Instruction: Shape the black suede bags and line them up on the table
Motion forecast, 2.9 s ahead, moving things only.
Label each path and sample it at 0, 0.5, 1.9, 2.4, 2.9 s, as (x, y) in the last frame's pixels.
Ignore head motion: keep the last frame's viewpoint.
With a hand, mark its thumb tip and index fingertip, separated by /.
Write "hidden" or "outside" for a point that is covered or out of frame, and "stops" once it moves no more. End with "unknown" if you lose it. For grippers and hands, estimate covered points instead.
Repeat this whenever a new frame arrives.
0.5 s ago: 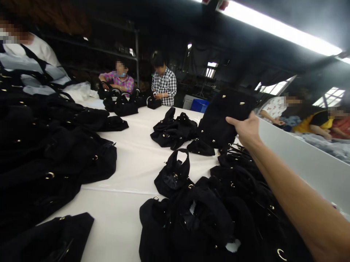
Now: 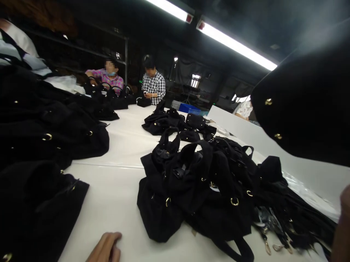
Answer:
black suede bag: (234, 144) outside hidden hidden outside
coiled strap in plastic wrap: hidden hidden hidden (281, 234) outside

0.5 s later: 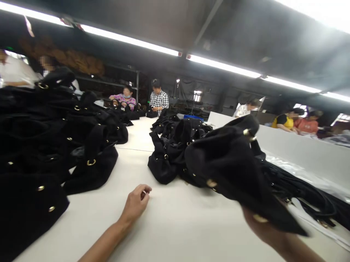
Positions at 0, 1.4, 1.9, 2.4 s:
black suede bag: (235, 171) outside outside outside
coiled strap in plastic wrap: hidden hidden (249, 180) (253, 219)
left hand: (150, 192)/(151, 191) (211, 260)/(199, 244) unknown
right hand: (237, 182)/(234, 182) (214, 228)/(225, 230) (251, 188)/(241, 182) (259, 228)/(259, 226)

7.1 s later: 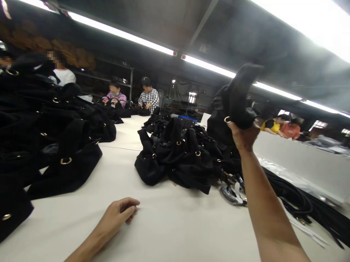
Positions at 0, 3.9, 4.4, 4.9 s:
black suede bag: hidden (168, 72) (139, 94) (93, 129)
right hand: (227, 121)/(235, 117) (173, 63)/(167, 64) (111, 62)/(96, 70) unknown

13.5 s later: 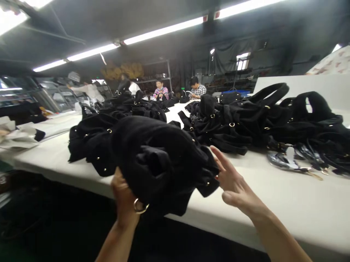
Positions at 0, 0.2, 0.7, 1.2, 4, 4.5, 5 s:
black suede bag: (161, 166) (213, 171) (219, 171) (199, 169) hidden (269, 23) (216, 107)
left hand: (158, 167)/(149, 164) (200, 178)/(197, 165) (207, 156)/(209, 161) (187, 155)/(183, 156) (240, 182)/(230, 166) unknown
right hand: (214, 185)/(212, 148) (235, 171)/(239, 154) (226, 163)/(235, 154) (224, 194)/(221, 174) unknown

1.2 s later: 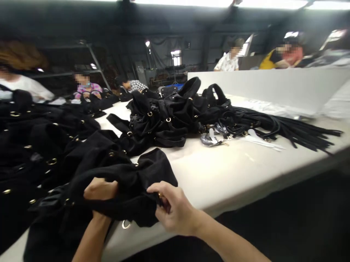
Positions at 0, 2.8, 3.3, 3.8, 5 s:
black suede bag: (134, 189) hidden (151, 5) (151, 105) hidden
left hand: (121, 174)/(117, 176) (163, 197)/(156, 179) unknown

